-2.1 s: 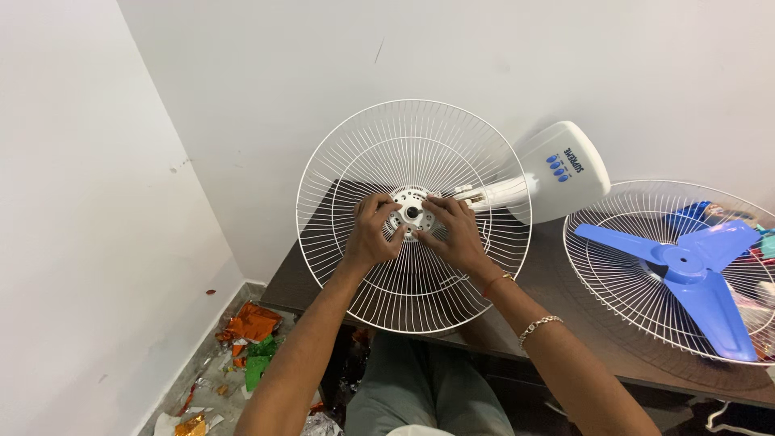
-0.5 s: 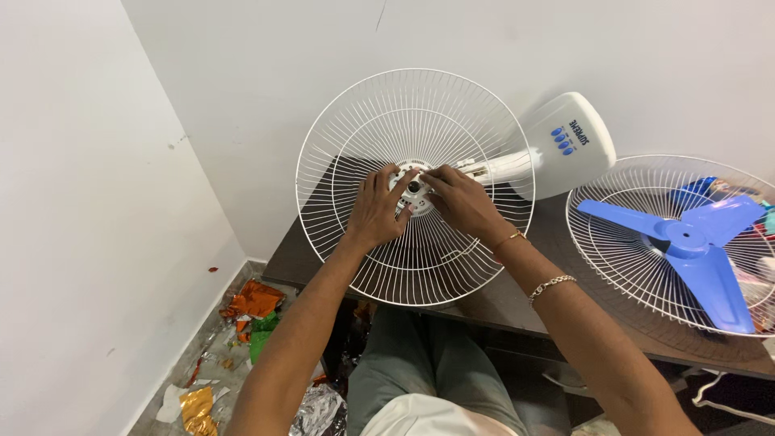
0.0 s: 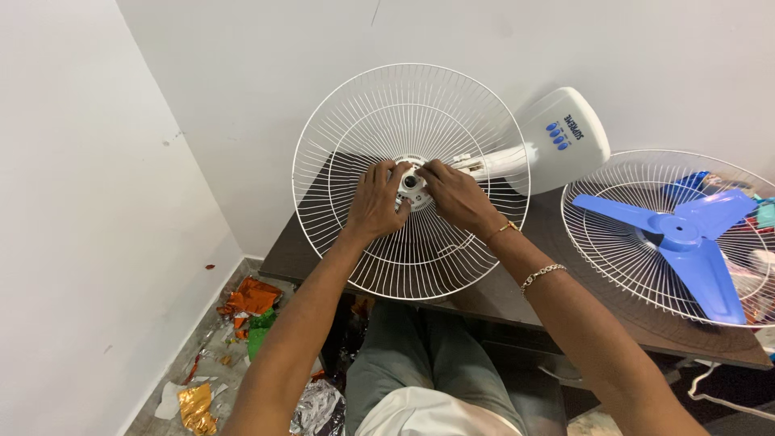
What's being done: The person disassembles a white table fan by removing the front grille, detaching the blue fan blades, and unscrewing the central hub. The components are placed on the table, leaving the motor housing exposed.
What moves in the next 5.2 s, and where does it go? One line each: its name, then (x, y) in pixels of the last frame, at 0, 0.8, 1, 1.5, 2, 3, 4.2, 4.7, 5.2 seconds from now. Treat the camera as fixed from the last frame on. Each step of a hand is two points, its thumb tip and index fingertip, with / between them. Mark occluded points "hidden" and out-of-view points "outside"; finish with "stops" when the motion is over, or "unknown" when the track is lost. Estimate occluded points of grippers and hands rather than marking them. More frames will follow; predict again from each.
left hand: (405, 203)/(404, 166) (410, 207)/(400, 188) (411, 210)/(399, 178) (411, 212)/(403, 171) (413, 208)/(401, 173) (425, 207)/(393, 192) (409, 204)/(401, 174) (419, 207)/(396, 188) (421, 209)/(394, 193)
right hand: (430, 191)/(420, 169) (417, 210)/(419, 172) (415, 211)/(420, 171) (410, 206)/(425, 176) (423, 198)/(427, 184) (425, 202)/(425, 179) (428, 208)/(422, 183) (432, 215)/(421, 174) (433, 221)/(418, 177)

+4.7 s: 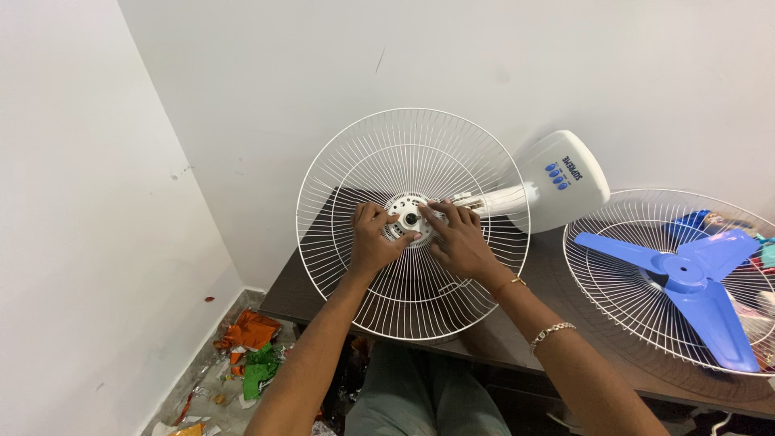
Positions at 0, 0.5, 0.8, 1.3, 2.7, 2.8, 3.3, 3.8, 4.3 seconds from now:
left hand: (419, 240)/(397, 221) (422, 242)/(395, 226) (422, 245)/(399, 233) (420, 241)/(399, 206) (419, 243)/(407, 203) (418, 243)/(407, 206) (419, 244)/(397, 226) (418, 242)/(416, 203) (417, 241)/(394, 216)
right hand: (433, 249)/(422, 208) (434, 255)/(419, 211) (443, 259)/(420, 205) (441, 258)/(423, 222) (449, 264)/(424, 227) (447, 265)/(424, 226) (444, 264)/(421, 207) (447, 266)/(416, 232) (445, 275)/(424, 221)

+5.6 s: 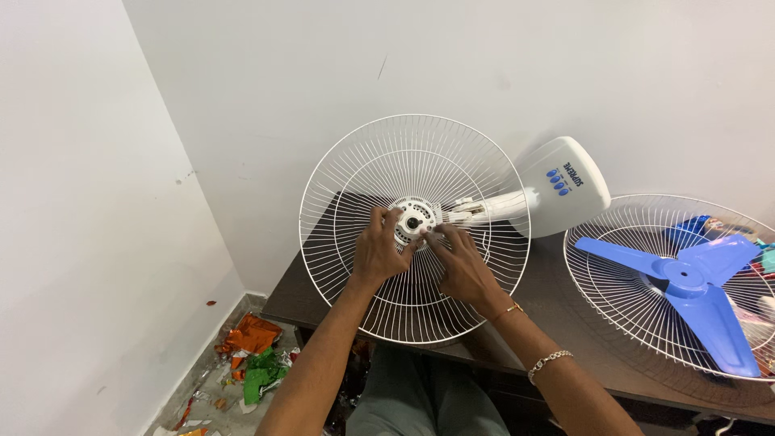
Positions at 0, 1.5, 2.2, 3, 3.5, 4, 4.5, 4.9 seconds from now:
left hand: (418, 244)/(400, 213) (403, 243)/(393, 234) (411, 245)/(396, 225) (418, 242)/(404, 214) (424, 237)/(399, 217) (426, 238)/(402, 204) (419, 243)/(404, 206) (418, 241)/(411, 205)
right hand: (447, 275)/(420, 231) (450, 273)/(436, 201) (448, 272)/(442, 201) (571, 215)/(586, 174) (591, 205)/(585, 177) (591, 204)/(587, 176) (583, 215)/(587, 172) (579, 218)/(585, 174)

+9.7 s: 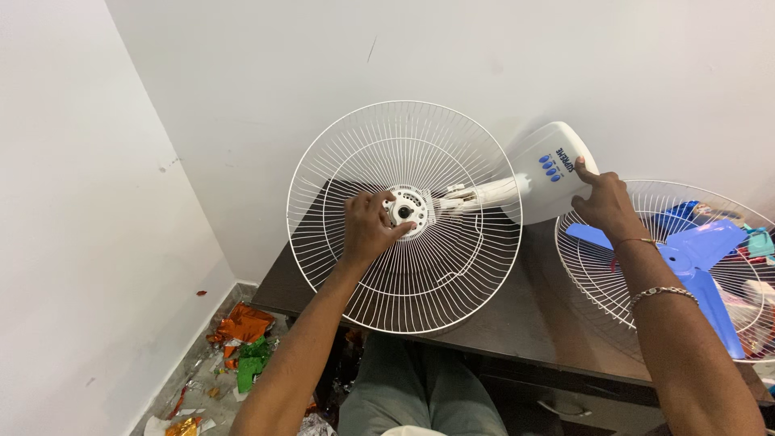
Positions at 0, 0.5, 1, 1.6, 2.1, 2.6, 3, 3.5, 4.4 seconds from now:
white plastic lock nut: (403, 212) (402, 211) (404, 210) (404, 214) (403, 212) (404, 214) (404, 214) (407, 215) (450, 227)
left hand: (414, 230)/(392, 201) (412, 233)/(389, 192) (419, 222)/(395, 191) (406, 234)/(403, 204) (427, 222)/(395, 212) (411, 229)/(410, 182) (423, 227)/(407, 187) (419, 233)/(414, 195) (459, 242)/(441, 208)

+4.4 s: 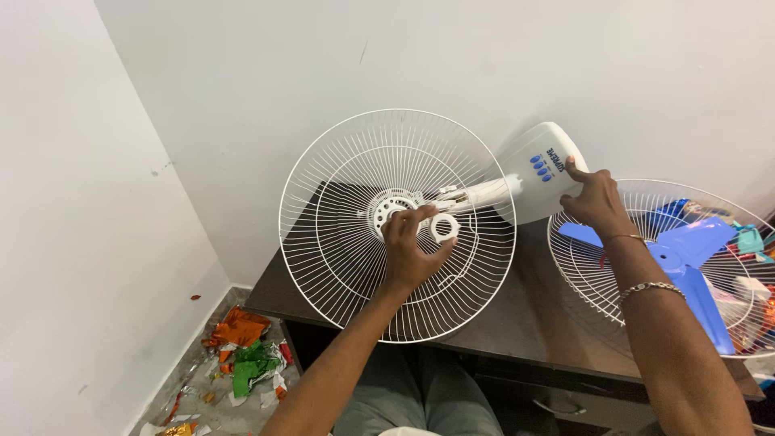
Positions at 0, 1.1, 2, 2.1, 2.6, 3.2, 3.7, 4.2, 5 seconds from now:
white plastic lock nut: (444, 228) (530, 314) stops
white rear wire grille: (397, 218) (397, 218) (403, 219) (407, 213) (326, 138) (285, 155) (326, 181) (358, 194) (501, 181)
left hand: (453, 243)/(435, 210) (535, 304)/(518, 253) (297, 250)/(318, 233) (293, 248)/(314, 231) (196, 224)/(225, 201) (178, 249)/(203, 226) (220, 257)/(241, 241) (259, 261)/(275, 251) (344, 213)/(387, 212)
right hand: (565, 200)/(567, 163) (565, 198)/(564, 161) (568, 196)/(568, 159) (570, 196)/(569, 161) (564, 194)/(563, 156) (552, 184)/(553, 148) (547, 167)/(567, 138) (554, 164)/(604, 144) (653, 236)/(630, 206)

